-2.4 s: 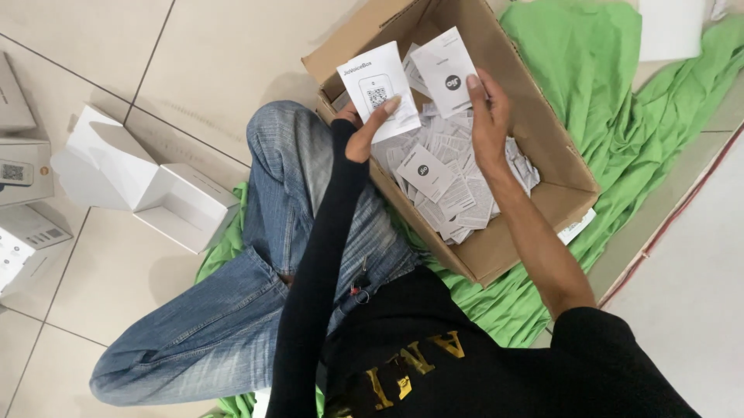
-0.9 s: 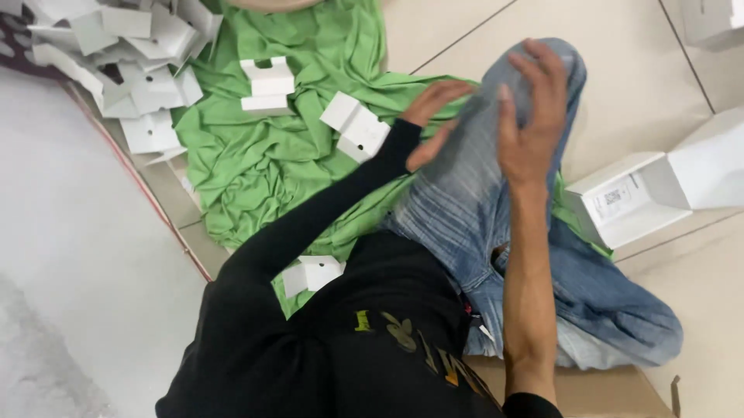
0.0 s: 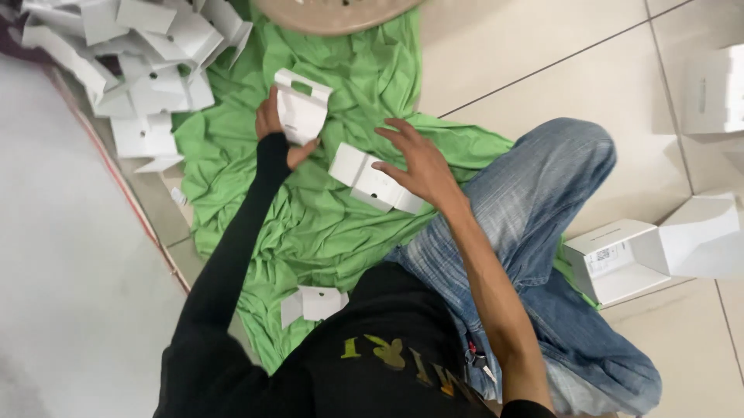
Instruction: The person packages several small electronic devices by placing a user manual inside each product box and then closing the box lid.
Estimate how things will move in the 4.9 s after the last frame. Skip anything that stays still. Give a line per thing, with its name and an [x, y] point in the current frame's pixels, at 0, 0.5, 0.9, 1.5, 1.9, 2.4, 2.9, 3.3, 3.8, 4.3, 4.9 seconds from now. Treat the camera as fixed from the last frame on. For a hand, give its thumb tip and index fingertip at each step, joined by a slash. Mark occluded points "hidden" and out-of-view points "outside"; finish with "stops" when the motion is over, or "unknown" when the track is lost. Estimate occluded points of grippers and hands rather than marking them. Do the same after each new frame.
white cardboard insert with slot: [300, 107] [571, 321] [643, 361] [654, 320] [633, 311] [653, 289] [653, 289] [653, 289] hidden hidden hidden
white cardboard insert with round hole: [374, 180] [374, 180] [374, 180] [374, 180] [374, 180] [414, 219] [433, 226] [635, 354] [692, 334] [693, 329] [686, 324]
left hand: [315, 141]/[271, 89] [529, 299]/[613, 272] [645, 331]/[658, 322] [643, 289]/[662, 291] [636, 296]/[655, 297] [389, 193]/[399, 162] [391, 229]/[405, 182] [574, 309]/[634, 274] [653, 294]/[703, 275] [650, 291]/[704, 274] [647, 285]/[699, 274]
right hand: [374, 168]/[378, 128] [586, 308]/[597, 270] [651, 367]/[679, 356] [679, 336]/[700, 336] [655, 317]/[660, 315] [451, 211]/[460, 174] [456, 248]/[472, 189] [622, 378]/[691, 344] [673, 346]/[731, 333] [673, 341]/[730, 330] [660, 338]/[723, 328]

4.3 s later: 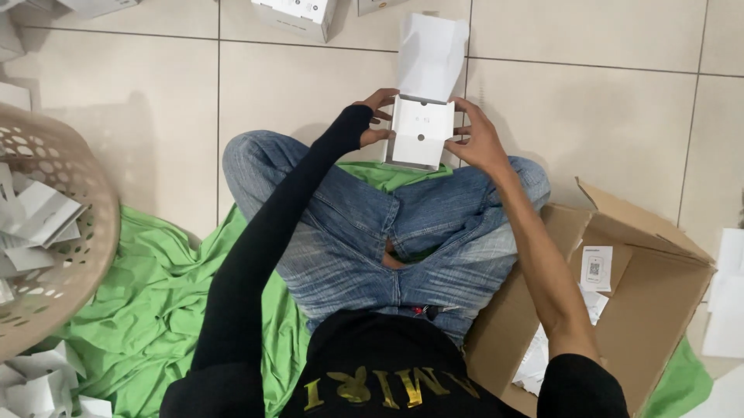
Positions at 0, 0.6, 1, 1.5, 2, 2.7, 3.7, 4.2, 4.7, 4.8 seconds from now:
white product box with hinged lid: [421, 128] [421, 128] [417, 130] [417, 123] [414, 141] [435, 155] [421, 173] [421, 169] [421, 166] [422, 153]
white cardboard insert with round hole: [421, 132] [420, 134] [417, 133] [415, 130] [418, 164] [418, 164] hidden hidden hidden hidden
left hand: [393, 138]/[397, 91] [390, 137]/[398, 94] [391, 136]/[400, 96] [396, 134]/[382, 76] [398, 97]/[369, 81] [406, 148]/[396, 114] [390, 159]/[398, 114] [402, 197]/[381, 160] [409, 182]/[386, 151] [410, 162]/[389, 136]
right hand: [443, 144]/[452, 97] [442, 149]/[454, 99] [439, 149]/[447, 102] [432, 141]/[454, 93] [422, 103]/[441, 78] [446, 148]/[443, 123] [461, 172]/[451, 139] [435, 192]/[446, 156] [427, 202]/[447, 147] [438, 179]/[457, 131]

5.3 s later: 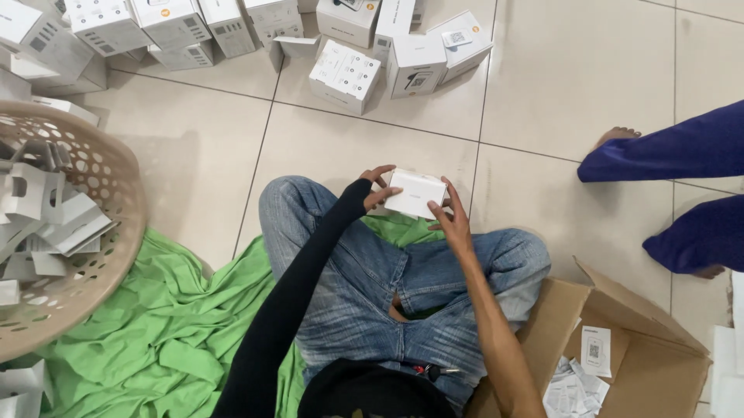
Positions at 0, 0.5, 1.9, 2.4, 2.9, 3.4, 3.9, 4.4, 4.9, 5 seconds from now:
white product box with hinged lid: [344, 77] [344, 77] [344, 77] [321, 85] [357, 179] [414, 193] [411, 208] [402, 219] [394, 208] [396, 212]
left hand: [397, 188]/[391, 163] [413, 214]/[384, 189] [193, 196]/[186, 174] [313, 105]/[283, 77] [349, 169]/[343, 154] [418, 201]/[405, 159] [400, 236]/[429, 213] [404, 198]/[415, 187] [370, 229]/[376, 215] [385, 221]/[393, 196]
right hand: [431, 203]/[446, 177] [450, 218]/[450, 211] [274, 129]/[266, 120] [330, 109]/[353, 69] [353, 208]/[367, 180] [427, 217]/[432, 209] [455, 213]/[440, 204] [435, 221]/[428, 213] [413, 229]/[421, 212] [412, 231]/[417, 215]

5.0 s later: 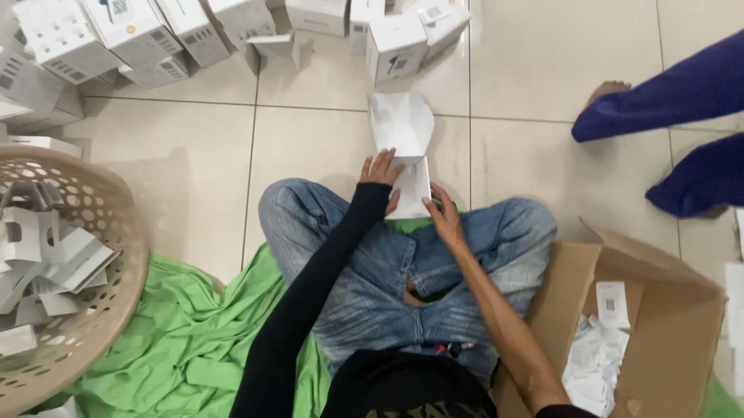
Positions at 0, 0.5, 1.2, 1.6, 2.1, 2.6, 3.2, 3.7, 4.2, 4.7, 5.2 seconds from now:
white product box with hinged lid: [406, 182] [382, 129] stops
bunch of white Jio manuals: hidden hidden [506, 319] [523, 311] [535, 297] [527, 289] [516, 274] [523, 269] [547, 256] [551, 260] [545, 261]
unfolded printed leaflet: hidden hidden hidden hidden hidden hidden hidden hidden [564, 322] [569, 296] hidden
left hand: [396, 193]/[401, 166] [448, 162]/[466, 146] [529, 315]/[542, 312] [567, 300]/[569, 297] [579, 299]/[579, 294] [547, 282]/[549, 277] [546, 264]/[534, 257] [552, 250]/[548, 242] [585, 252]/[588, 251] [586, 255]/[590, 246] [578, 262]/[579, 258]
right hand: [425, 199]/[428, 183] [564, 268]/[564, 258] [550, 352]/[551, 356] [564, 369]/[565, 362] [537, 360]/[565, 352] [540, 338]/[558, 330] [534, 336]/[560, 328] [533, 295]/[552, 292] [559, 336]/[583, 334] [549, 294]/[579, 292] [552, 291]/[551, 294]

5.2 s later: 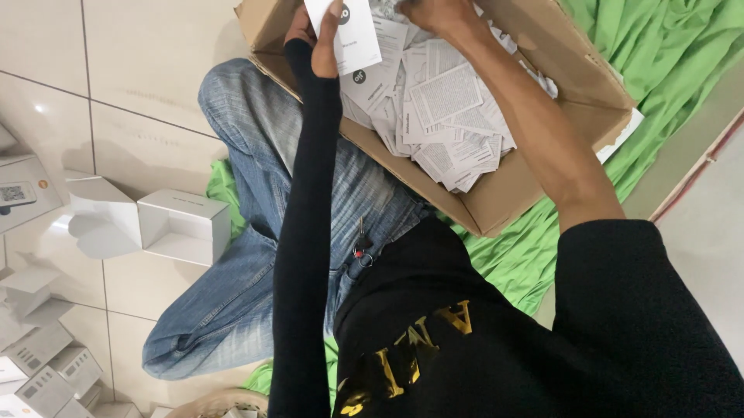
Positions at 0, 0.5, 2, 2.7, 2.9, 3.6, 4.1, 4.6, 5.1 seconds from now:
bunch of white Jio manuals: [346, 29] [355, 38] hidden [226, 244] stops
white cardboard insert with slot: hidden hidden hidden hidden outside [186, 329] [187, 271] [192, 272] [191, 253]
left hand: [329, 10]/outside [347, 22]/outside outside outside outside [221, 360]/[180, 348] [181, 278]/[164, 279] [188, 279]/[169, 281] [183, 262]/[174, 259]
right hand: [400, 11]/[408, 7] [474, 61]/[467, 46] outside outside outside [171, 323]/[146, 311] [170, 271]/[151, 269] [176, 274]/[158, 275] [184, 250]/[184, 255]

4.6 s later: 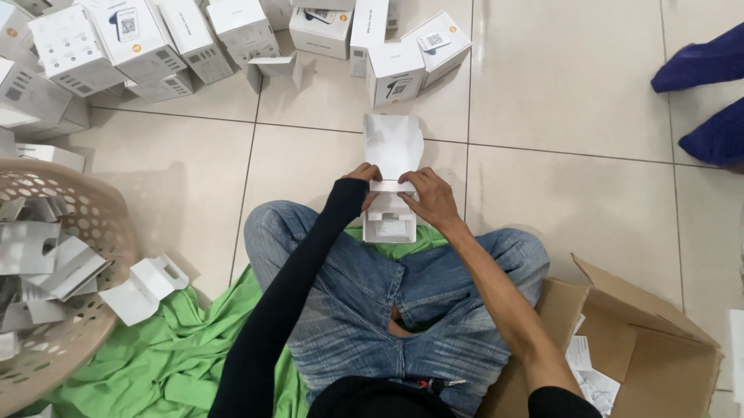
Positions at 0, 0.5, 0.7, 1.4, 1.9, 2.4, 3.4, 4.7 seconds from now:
white product box with hinged lid: [391, 210] [391, 210] [391, 210] [391, 210] [391, 210] [391, 210] [391, 210] [415, 209]
white cardboard insert with round hole: hidden hidden hidden hidden outside [334, 316] [404, 209] hidden
left hand: [377, 191]/[379, 176] [384, 181]/[388, 175] [382, 184]/[386, 175] [96, 412]/[63, 405] outside [300, 326]/[294, 263] [388, 215]/[381, 162] [389, 229]/[395, 180]
right hand: [399, 194]/[402, 181] [409, 194]/[403, 192] [409, 196]/[404, 189] [128, 389]/[98, 392] outside/[91, 399] [353, 348]/[354, 272] [427, 224]/[436, 182] [431, 231]/[433, 196]

